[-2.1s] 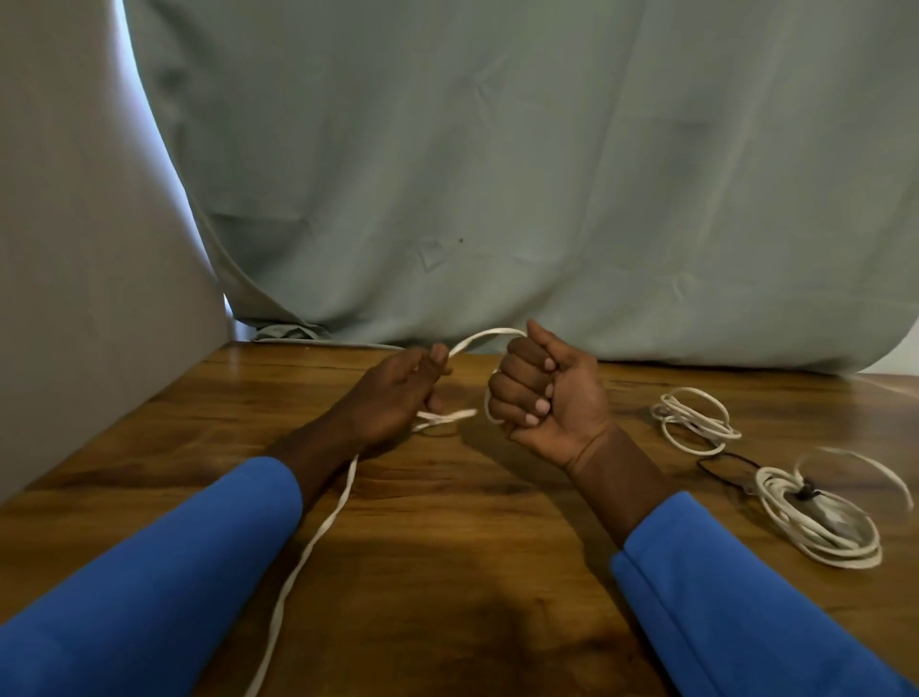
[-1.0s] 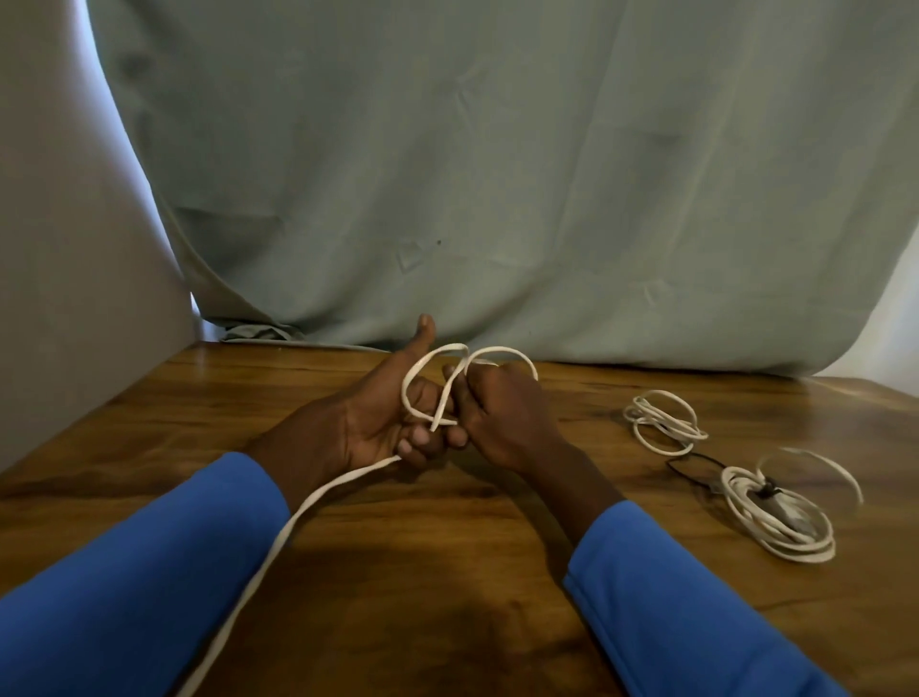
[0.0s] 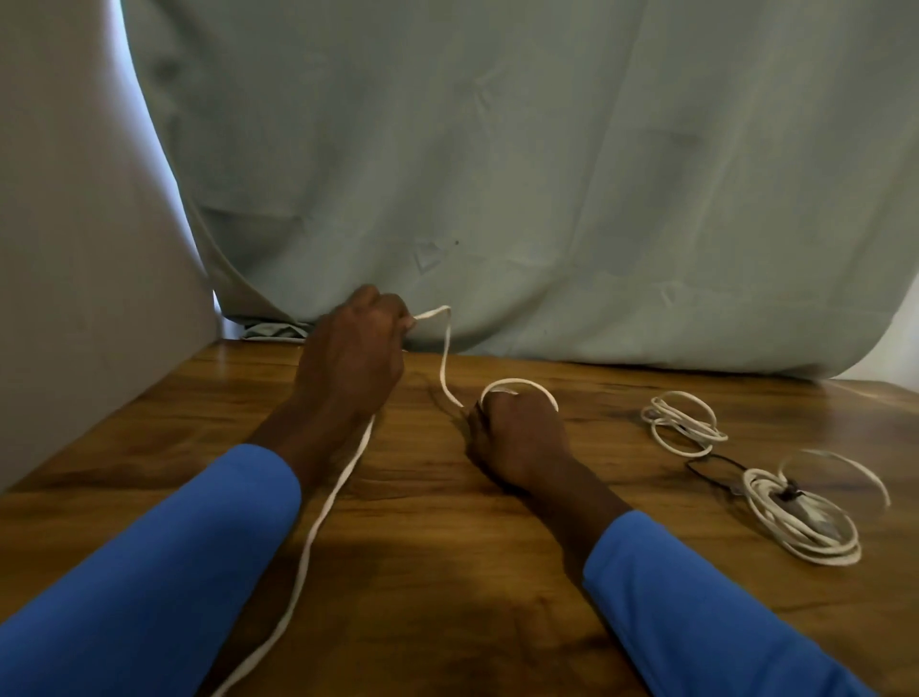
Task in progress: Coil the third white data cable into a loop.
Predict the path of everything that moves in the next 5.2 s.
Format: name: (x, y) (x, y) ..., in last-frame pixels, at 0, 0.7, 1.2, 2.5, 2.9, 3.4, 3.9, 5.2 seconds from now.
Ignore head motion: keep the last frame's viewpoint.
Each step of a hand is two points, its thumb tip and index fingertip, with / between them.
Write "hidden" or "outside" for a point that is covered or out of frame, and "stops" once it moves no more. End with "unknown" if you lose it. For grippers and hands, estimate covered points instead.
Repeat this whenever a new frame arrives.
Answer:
white data cable: (448, 385) (457, 392) (472, 352) (479, 387) (495, 384) (521, 390) (553, 385) (481, 412)
left hand: (404, 311)/(401, 317) (458, 395)/(477, 397) (447, 349)/(452, 355) (480, 396)/(494, 377) (495, 388)/(503, 377) (485, 387)/(506, 391) (568, 476)/(560, 488) (472, 379)/(470, 377)
right hand: (465, 407)/(482, 429) (506, 353)/(534, 391) (489, 348)/(517, 393) (509, 339)/(511, 389) (528, 350)/(547, 385) (570, 347)/(571, 375) (615, 340)/(579, 367) (497, 362)/(498, 402)

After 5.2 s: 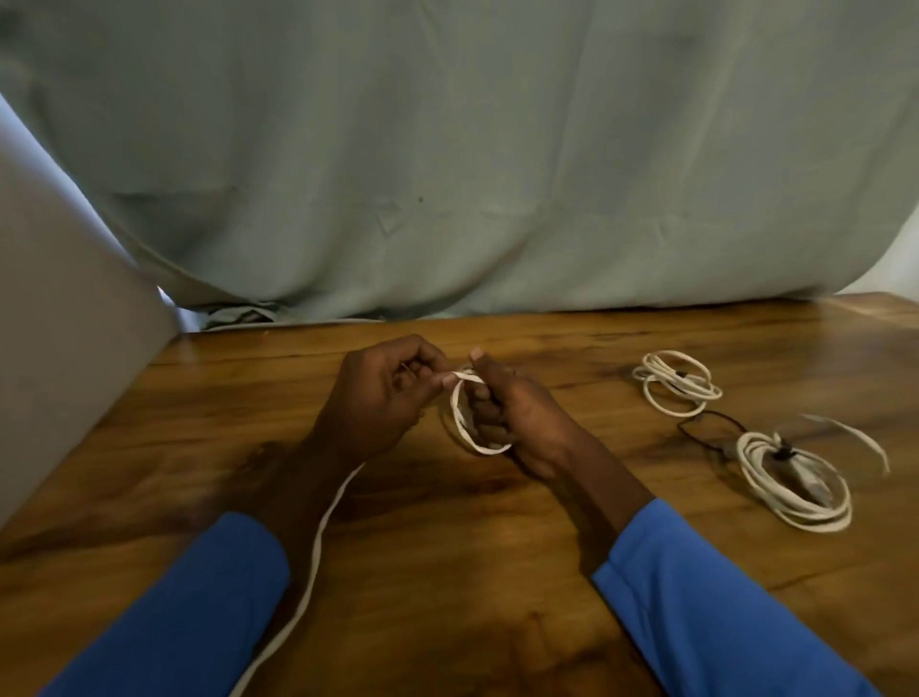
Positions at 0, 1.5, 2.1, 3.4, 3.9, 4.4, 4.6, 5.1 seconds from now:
white data cable: (462, 410) (454, 419) (460, 397) (445, 358) (427, 385) (444, 369) (497, 349) (500, 356)
left hand: (450, 373)/(447, 372) (461, 380)/(469, 406) (450, 394)/(462, 416) (446, 378)/(436, 377) (424, 341)/(424, 362) (433, 358)/(444, 343) (466, 412)/(473, 374) (450, 355)/(455, 333)
right hand: (476, 350)/(479, 399) (465, 350)/(468, 401) (495, 342)/(514, 379) (476, 322)/(461, 353) (441, 333)/(454, 368) (476, 322)/(487, 354) (541, 315)/(543, 335) (526, 312)/(535, 338)

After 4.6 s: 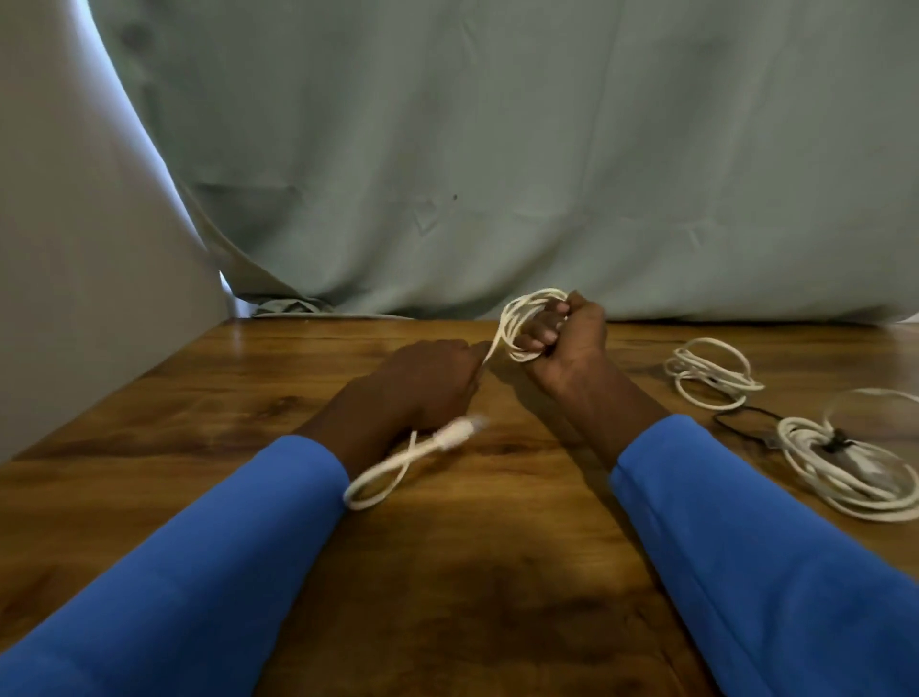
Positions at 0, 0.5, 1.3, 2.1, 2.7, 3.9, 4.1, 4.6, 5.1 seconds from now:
white data cable: (517, 325) (519, 326) (490, 364) (454, 367) (474, 375) (473, 210) (477, 197) (533, 176) (600, 202)
left hand: (483, 386)/(493, 352) (467, 317)/(473, 297) (472, 375)/(491, 372) (442, 327)/(456, 334) (464, 329)/(464, 359) (395, 241)/(394, 225) (406, 267)/(424, 251) (521, 143)/(530, 139) (597, 158)/(597, 171)
right hand: (564, 295)/(563, 308) (549, 290)/(554, 309) (493, 315)/(496, 339) (480, 320)/(480, 344) (503, 328)/(480, 363) (517, 180)/(523, 161) (519, 176)/(514, 156) (532, 179)/(512, 201) (588, 187)/(610, 180)

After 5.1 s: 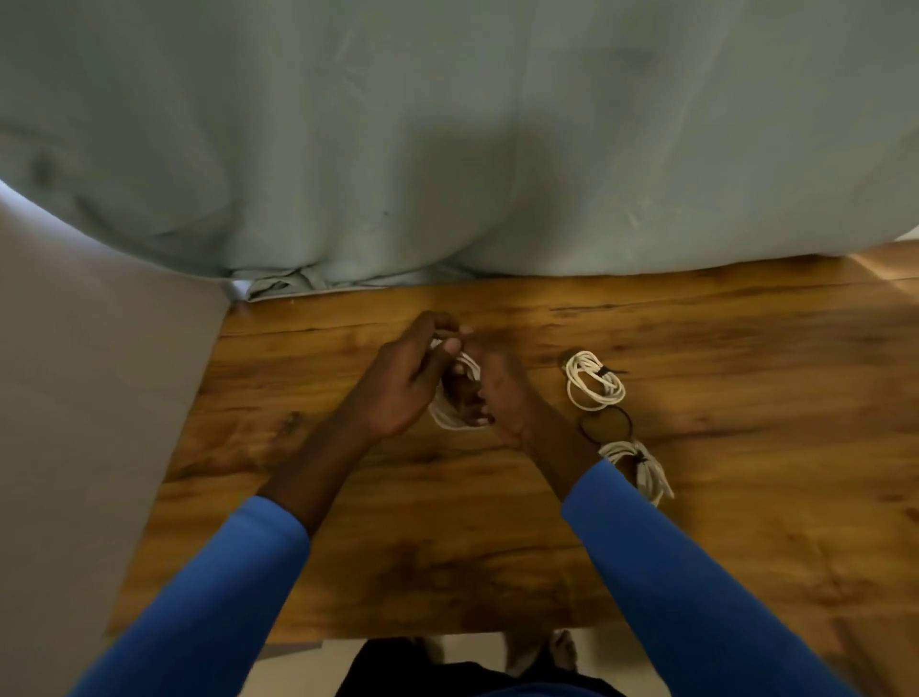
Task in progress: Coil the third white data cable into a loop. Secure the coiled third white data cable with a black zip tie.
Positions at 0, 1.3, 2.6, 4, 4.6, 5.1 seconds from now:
white data cable: (451, 384) (565, 450) (452, 346) (411, 347) (397, 344) (389, 350)
black zip tie: (605, 418) (584, 391) (399, 291) (433, 328) (421, 323) (412, 326)
left hand: (453, 340)/(459, 334) (546, 400)/(548, 399) (411, 324)/(414, 312) (430, 310)/(425, 306) (406, 314)/(382, 282) (386, 302)/(397, 302)
right hand: (456, 339)/(456, 373) (626, 435)/(586, 439) (465, 306)/(470, 338) (452, 289)/(408, 314) (427, 290)/(410, 307) (421, 272)/(399, 298)

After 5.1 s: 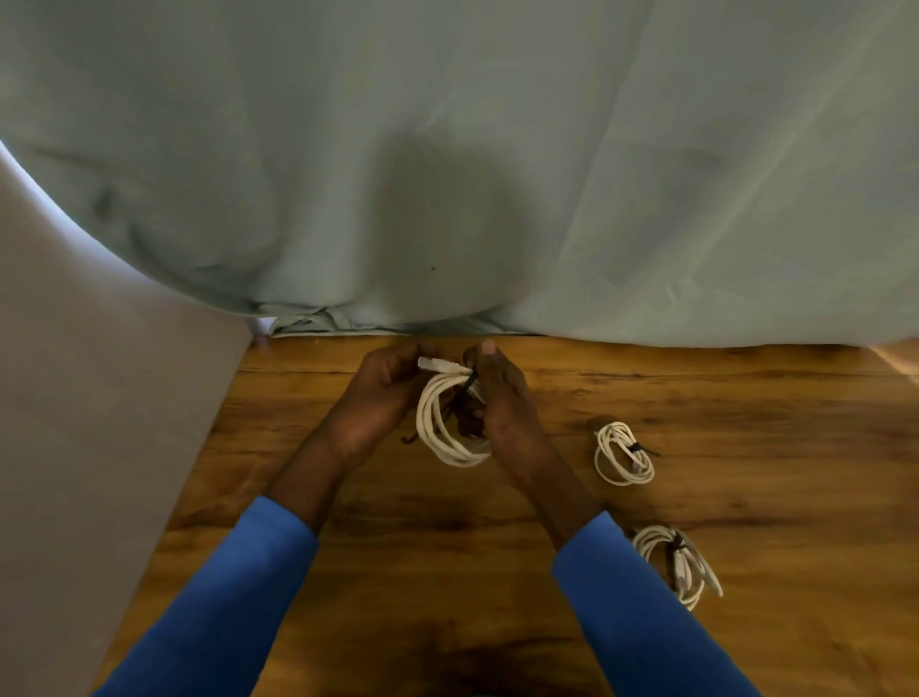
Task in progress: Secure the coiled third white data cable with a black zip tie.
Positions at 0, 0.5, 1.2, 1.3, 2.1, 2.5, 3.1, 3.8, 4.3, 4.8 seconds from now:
white data cable: (442, 420) (438, 422) (477, 400) (485, 392) (522, 395) (520, 403) (480, 433) (460, 438) (447, 456) (439, 472)
black zip tie: (459, 391) (450, 398) (503, 385) (515, 381) (498, 353) (510, 347) (510, 404) (477, 388) (444, 369) (439, 401)
left hand: (443, 369)/(453, 369) (467, 347)/(469, 356) (451, 373)/(463, 374) (454, 371)/(464, 369) (479, 370)/(488, 350) (484, 381)/(500, 369) (462, 354)/(476, 368) (452, 385)/(470, 360) (445, 407)/(436, 393) (427, 380)/(412, 389)
right hand: (484, 343)/(454, 365) (481, 339)/(456, 372) (515, 335)/(482, 367) (526, 329)/(487, 349) (509, 342)/(490, 364) (511, 340)/(494, 364) (488, 359)/(467, 376) (482, 352)/(438, 403) (486, 359)/(438, 412) (450, 393)/(443, 424)

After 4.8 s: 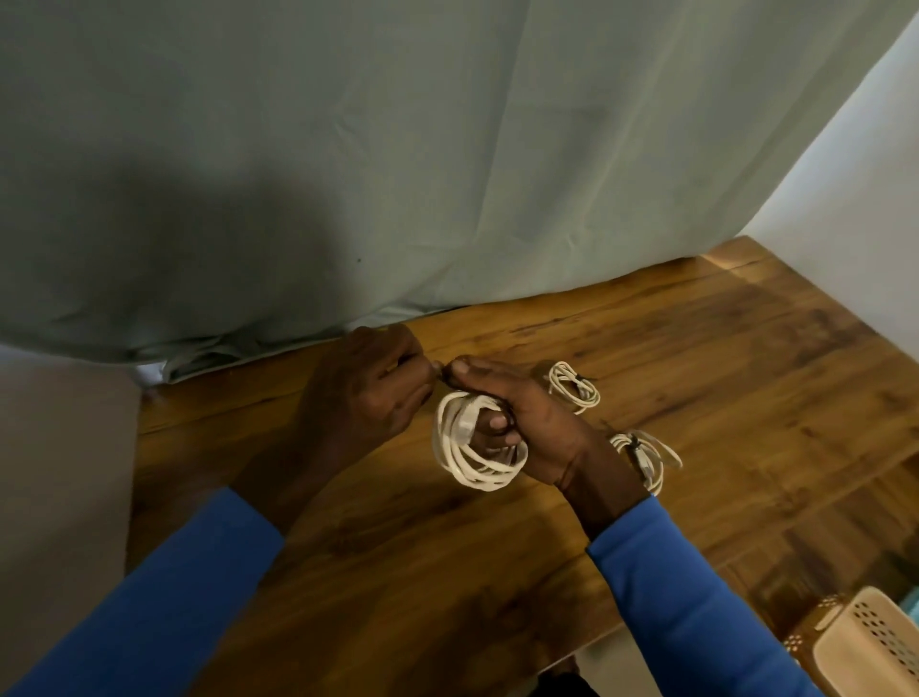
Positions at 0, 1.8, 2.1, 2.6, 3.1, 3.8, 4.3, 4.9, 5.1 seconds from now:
white data cable: (471, 441) (523, 404) (503, 415) (467, 434) (463, 390) (476, 400) (448, 394) (459, 392) (465, 390)
black zip tie: (447, 377) (485, 386) (480, 372) (450, 363) (460, 335) (461, 322) (437, 323) (440, 313) (450, 307)
left hand: (432, 359)/(412, 374) (490, 426)/(497, 401) (453, 370)/(457, 358) (430, 360)/(438, 348) (463, 354)/(457, 347) (476, 409)/(470, 383) (453, 386)/(444, 378) (412, 373)/(429, 363) (439, 371)/(453, 365)
right hand: (453, 366)/(463, 395) (501, 358)/(473, 358) unknown

